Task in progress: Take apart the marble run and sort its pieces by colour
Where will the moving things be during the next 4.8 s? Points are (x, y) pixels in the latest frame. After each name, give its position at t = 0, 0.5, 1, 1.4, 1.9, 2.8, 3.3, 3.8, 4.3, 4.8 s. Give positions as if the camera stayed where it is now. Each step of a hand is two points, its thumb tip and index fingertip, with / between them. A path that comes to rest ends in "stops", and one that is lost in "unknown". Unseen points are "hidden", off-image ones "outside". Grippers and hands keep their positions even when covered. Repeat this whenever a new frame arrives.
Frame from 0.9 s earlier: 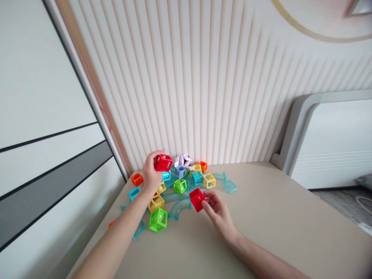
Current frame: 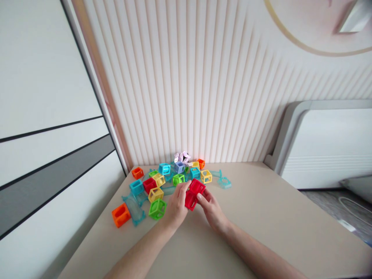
red cube block: (197, 188) (195, 193) (197, 193) (195, 185) (197, 184) (199, 192) (200, 194) (200, 189) (199, 208) (198, 207)
red cube block: (190, 201) (186, 203) (189, 205) (192, 199) (194, 199) hidden hidden (194, 197) (198, 220) (198, 219)
left hand: (189, 193)/(191, 181) (188, 194)/(190, 184) (191, 195)/(193, 187) (190, 197)/(189, 183) (192, 189)/(192, 183) (193, 198)/(193, 183) (193, 200)/(193, 182) (194, 204)/(191, 181) (144, 199)/(150, 194) (138, 186)/(143, 180)
right hand: (198, 193)/(194, 186) (196, 200)/(190, 192) (197, 200)/(191, 196) (197, 198)/(190, 194) (199, 198)/(193, 187) (201, 200)/(202, 184) (201, 200)/(201, 183) (198, 200)/(200, 185) (200, 223)/(198, 207) (216, 193)/(213, 185)

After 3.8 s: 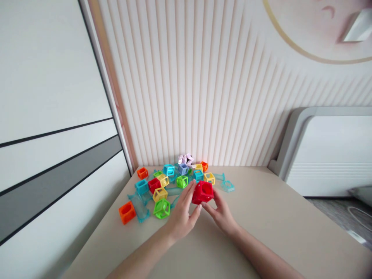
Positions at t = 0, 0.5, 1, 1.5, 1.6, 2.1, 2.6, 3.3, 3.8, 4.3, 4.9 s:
red cube block: (204, 191) (203, 210) stops
red cube block: (198, 198) (201, 221) stops
red cube block: (155, 185) (155, 185) (155, 185) (155, 185) (155, 185) (154, 186) (153, 183) (150, 180) (150, 182) (160, 171) (206, 177)
left hand: (198, 205)/(196, 183) (150, 198)/(156, 193) (143, 186)/(149, 180) (149, 186)/(158, 180) (149, 186)/(156, 181) (148, 185)/(154, 186) (146, 186)/(151, 185) (145, 181)/(149, 182) (147, 181)/(152, 181) (149, 180)/(156, 170) (152, 181)/(160, 176)
right hand: (201, 202)/(203, 187) (203, 225)/(201, 209) (220, 196)/(216, 188) (161, 177)/(161, 178) (159, 178)/(159, 179) (163, 177)/(165, 179) (166, 178)/(168, 179) (160, 183)/(159, 176) (152, 180)/(153, 180) (165, 170)/(162, 169) (210, 183)/(207, 171)

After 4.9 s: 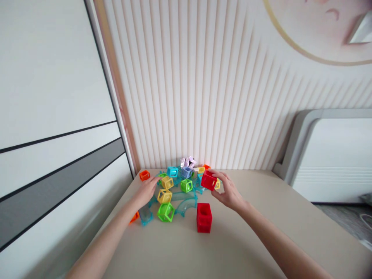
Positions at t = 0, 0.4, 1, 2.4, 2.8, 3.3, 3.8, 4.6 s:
red cube block: (204, 213) (204, 213) (204, 213) (204, 210) (204, 209) (203, 208) (205, 205) (206, 209)
red cube block: (209, 181) (215, 186) (220, 184) (213, 193) (210, 195) (208, 195) (206, 189) (209, 192)
left hand: (155, 184)/(163, 179) (160, 179)/(166, 175) (207, 223)/(202, 192) (206, 210)/(205, 205) (205, 207)/(205, 205) (204, 208)/(204, 201) (198, 202)/(200, 194) (199, 206)/(201, 196)
right hand: (213, 187)/(210, 175) (216, 194)/(217, 183) (217, 190)/(222, 184) (215, 195)/(212, 193) (213, 198)/(211, 197) (212, 201)/(209, 185) (213, 197)/(204, 193) (216, 204)/(204, 201)

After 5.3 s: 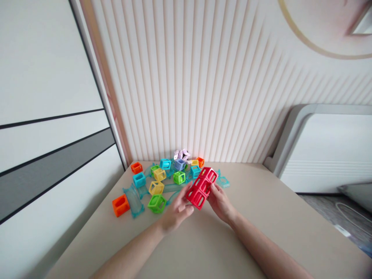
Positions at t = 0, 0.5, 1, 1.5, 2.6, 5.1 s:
red cube block: (203, 187) (195, 195) (197, 196) (195, 193) (202, 186) (249, 157)
red cube block: (196, 198) (187, 207) (190, 210) (188, 207) (201, 201) (245, 162)
red cube block: (209, 176) (202, 183) (203, 181) (201, 178) (202, 172) (252, 152)
right hand: (211, 184)/(203, 182) (206, 193)/(198, 185) (206, 190)/(198, 186) (200, 196)/(195, 199) (201, 192)/(197, 183) (247, 157)/(254, 156)

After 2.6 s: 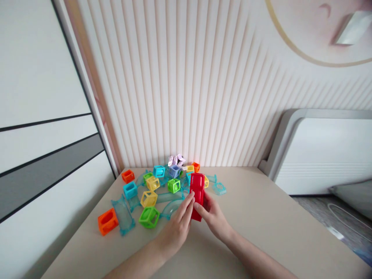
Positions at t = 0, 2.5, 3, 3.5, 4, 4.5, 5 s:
red cube block: (198, 197) (244, 161) stops
red cube block: (197, 213) (241, 166) stops
red cube block: (198, 181) (247, 155) stops
orange cube block: (108, 222) (108, 222) (108, 222) (108, 222) (108, 222) (106, 222) (138, 206)
right hand: (196, 204)/(192, 193) (243, 161)/(249, 160) (242, 160)/(246, 163) (244, 167)/(246, 162) (210, 205)/(204, 207) (210, 203)/(204, 207) (200, 210)/(190, 206)

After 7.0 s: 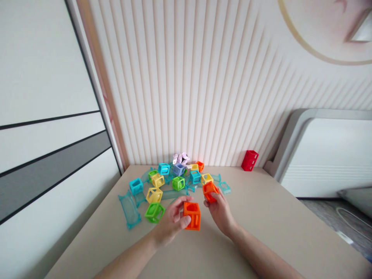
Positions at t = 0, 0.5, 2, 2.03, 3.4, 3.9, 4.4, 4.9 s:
orange cube block: (211, 191) (201, 201) (193, 196) (193, 196) (195, 201) (194, 200) (197, 208) (198, 210)
orange cube block: (192, 216) (197, 222) (191, 211) (191, 212) (196, 219) (193, 218) (191, 227) (192, 227)
orange cube block: (200, 166) (200, 166) (200, 166) (200, 166) (205, 163) (212, 178) (207, 188) (203, 193)
left hand: (190, 217)/(192, 201) (197, 222)/(199, 209) (190, 211)/(187, 194) (190, 210)/(187, 194) (191, 214)/(191, 201) (190, 211)/(192, 200) (191, 213)/(196, 207) (192, 213)/(194, 205)
right hand: (210, 191)/(211, 191) (201, 205)/(196, 194) (197, 207)/(190, 195) (198, 208)/(190, 196) (203, 160)/(204, 159) (218, 182)/(215, 180) (209, 190)/(204, 183) (207, 194)/(203, 186)

